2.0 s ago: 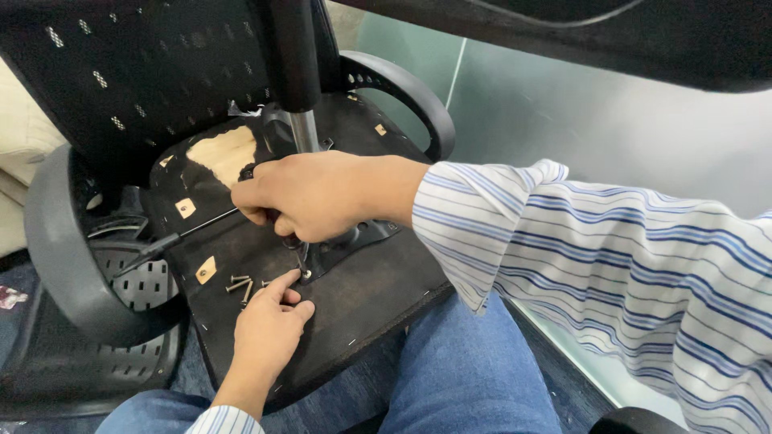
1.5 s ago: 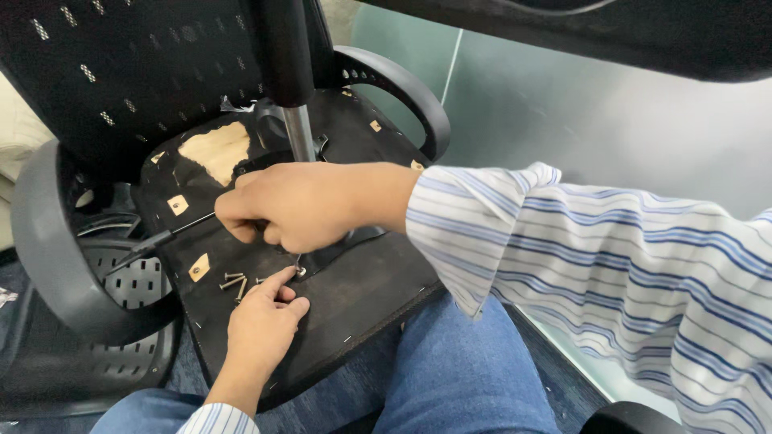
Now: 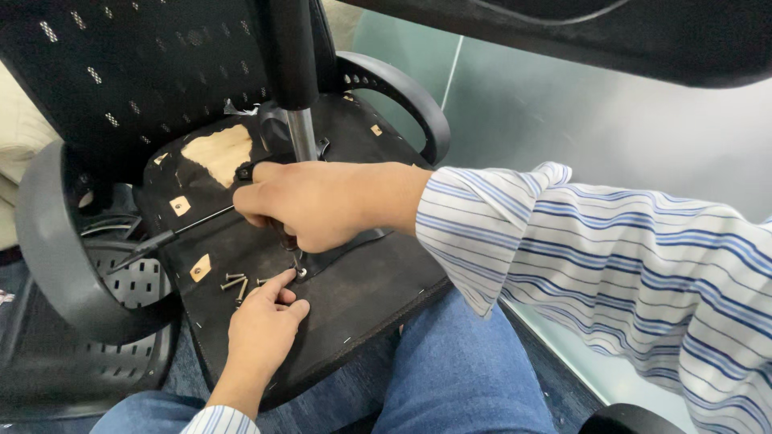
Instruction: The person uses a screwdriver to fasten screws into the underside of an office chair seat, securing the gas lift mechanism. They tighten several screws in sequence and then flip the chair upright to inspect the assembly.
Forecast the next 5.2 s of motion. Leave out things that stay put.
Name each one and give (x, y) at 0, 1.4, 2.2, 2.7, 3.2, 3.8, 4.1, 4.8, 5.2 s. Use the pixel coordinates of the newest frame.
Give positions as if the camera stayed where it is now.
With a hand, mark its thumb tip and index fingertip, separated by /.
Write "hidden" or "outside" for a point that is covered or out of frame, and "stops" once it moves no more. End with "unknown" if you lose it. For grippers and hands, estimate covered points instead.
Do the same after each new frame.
red and black screwdriver: (289, 240) (295, 241) (320, 240) (307, 256) (333, 237) (386, 243) (373, 264) (405, 206) (382, 194)
silver screw: (302, 271) (303, 272) (297, 281) (300, 279) (303, 278) hidden hidden (274, 279) hidden
left hand: (304, 308)/(292, 273) (305, 307)/(292, 274) (298, 284)/(288, 286) (303, 286)/(293, 287) (303, 284)/(295, 283) (299, 273)/(292, 277) (306, 277)/(292, 281) (262, 270)/(262, 269) (290, 279)/(284, 268)
right hand: (287, 238)/(259, 226) (269, 221)/(273, 194) (325, 232)/(321, 212) (322, 248)/(297, 239) (354, 229)/(345, 210) (420, 239)/(415, 242) (408, 259)/(402, 262) (406, 256)/(407, 242) (399, 240)/(393, 219)

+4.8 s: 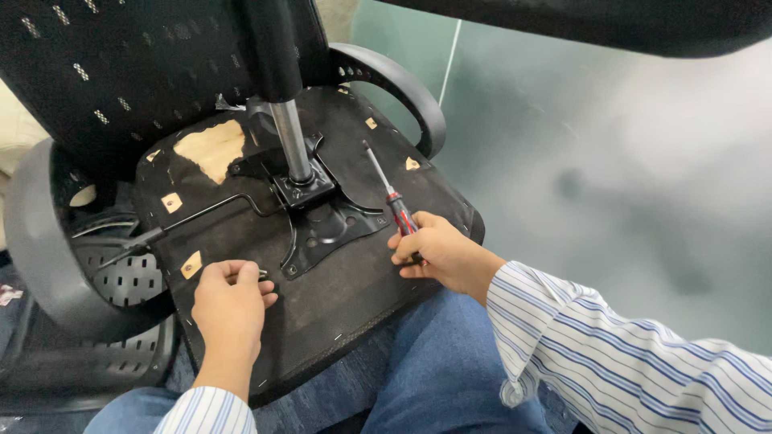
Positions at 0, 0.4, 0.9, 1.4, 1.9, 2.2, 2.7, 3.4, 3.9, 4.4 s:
red and black screwdriver: (394, 200) (373, 188) (369, 192) (371, 193) (369, 195) (370, 195) (365, 200) (448, 180) (436, 203) (401, 261)
black office chair: (305, 204) (305, 204) (305, 204) (305, 204) (305, 204) (305, 204) (305, 204) (307, 203) (296, 196) (266, 212)
left hand: (249, 265)/(250, 264) (277, 273)/(273, 263) (275, 273)/(273, 263) (280, 276)/(275, 265) (283, 277)/(275, 263) (291, 282)/(273, 260) (290, 280)/(275, 260) (288, 272)/(281, 272) (278, 268)/(273, 266) (294, 264)/(294, 251)
right hand: (395, 250)/(397, 237) (389, 235)/(384, 213) (388, 239)/(384, 224) (389, 241)/(385, 225) (390, 240)/(386, 225) (391, 240)/(385, 224) (391, 243)/(379, 218) (442, 210)/(444, 202) (430, 235)/(434, 226) (396, 300)/(401, 291)

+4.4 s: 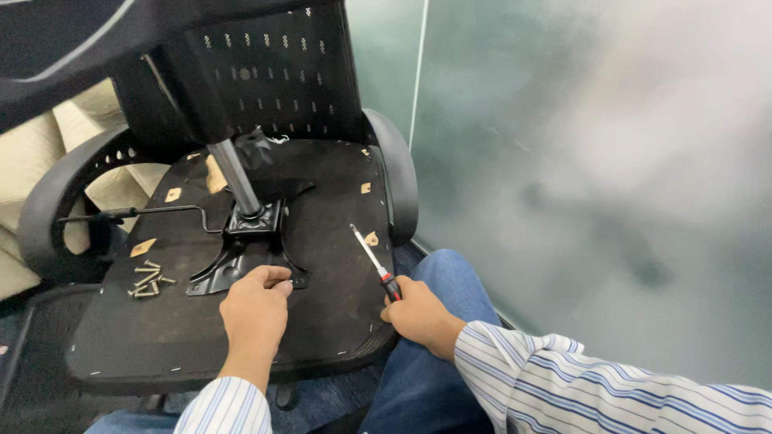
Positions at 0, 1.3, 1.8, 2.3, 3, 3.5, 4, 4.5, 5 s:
red and black screwdriver: (386, 277) (374, 291) (376, 268) (324, 252) (294, 244) (281, 259) (285, 266) hidden hidden
left hand: (285, 285)/(285, 274) (286, 284)/(281, 272) (289, 288)/(282, 269) (284, 292)/(277, 279) (283, 295)/(276, 282) (283, 298)/(277, 281) (280, 307)/(275, 280) (284, 309)/(276, 290) (284, 310)/(279, 287)
right hand: (383, 314)/(388, 306) (375, 326)/(382, 318) (382, 312)/(385, 302) (331, 251)/(336, 220) (295, 238)/(291, 206) (260, 233)/(261, 211) (260, 246)/(250, 230) (246, 268)/(222, 236) (227, 257)/(227, 227)

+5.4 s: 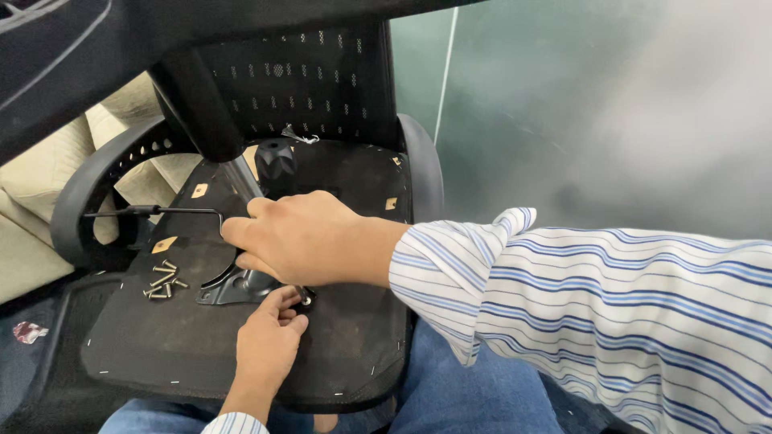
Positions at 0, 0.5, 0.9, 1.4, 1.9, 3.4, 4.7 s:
red and black screwdriver: hidden hidden (299, 288) (299, 285) (299, 283) (296, 265) (300, 281)
right hand: (251, 265)/(244, 242) (266, 296)/(236, 259) (262, 270)/(242, 248) (267, 269)/(237, 258) (281, 262)/(255, 246) (296, 257)/(271, 250) (272, 261)/(268, 232)

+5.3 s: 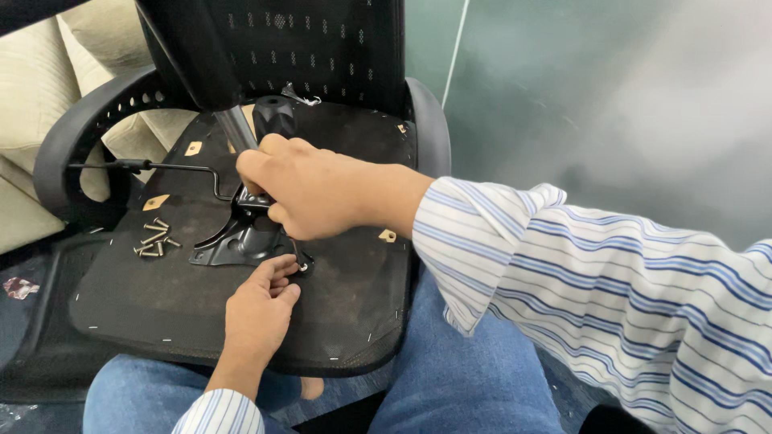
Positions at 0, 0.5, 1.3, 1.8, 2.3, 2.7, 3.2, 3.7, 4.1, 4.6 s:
right hand: (266, 215)/(245, 185) (250, 225)/(223, 195) (259, 216)/(242, 195) (233, 231)/(221, 216) (236, 229)/(224, 201) (256, 231)/(239, 199) (264, 220)/(240, 208) (278, 220)/(280, 202) (278, 219)/(274, 192) (274, 222)/(269, 198)

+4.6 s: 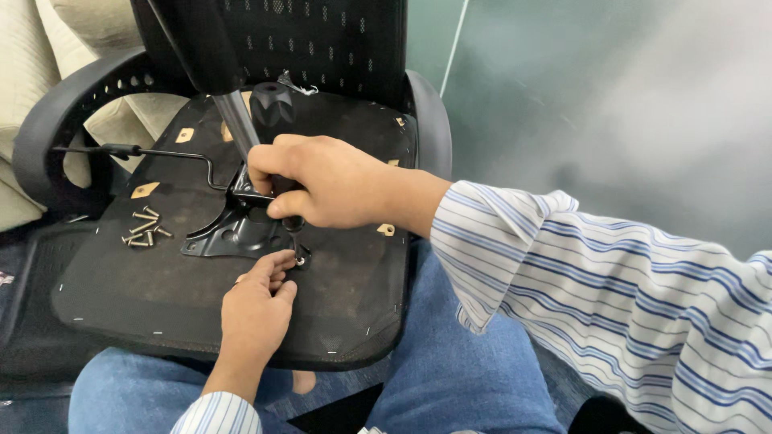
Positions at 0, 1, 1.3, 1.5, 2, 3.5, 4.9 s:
red and black screwdriver: (292, 222) (293, 226) (288, 232) (291, 243) (289, 230) hidden (288, 239)
right hand: (275, 213)/(271, 188) (272, 218)/(276, 189) (283, 220)/(256, 213) (263, 229)/(264, 213) (271, 211)/(273, 184) (254, 233)/(249, 204) (275, 231)/(254, 216)

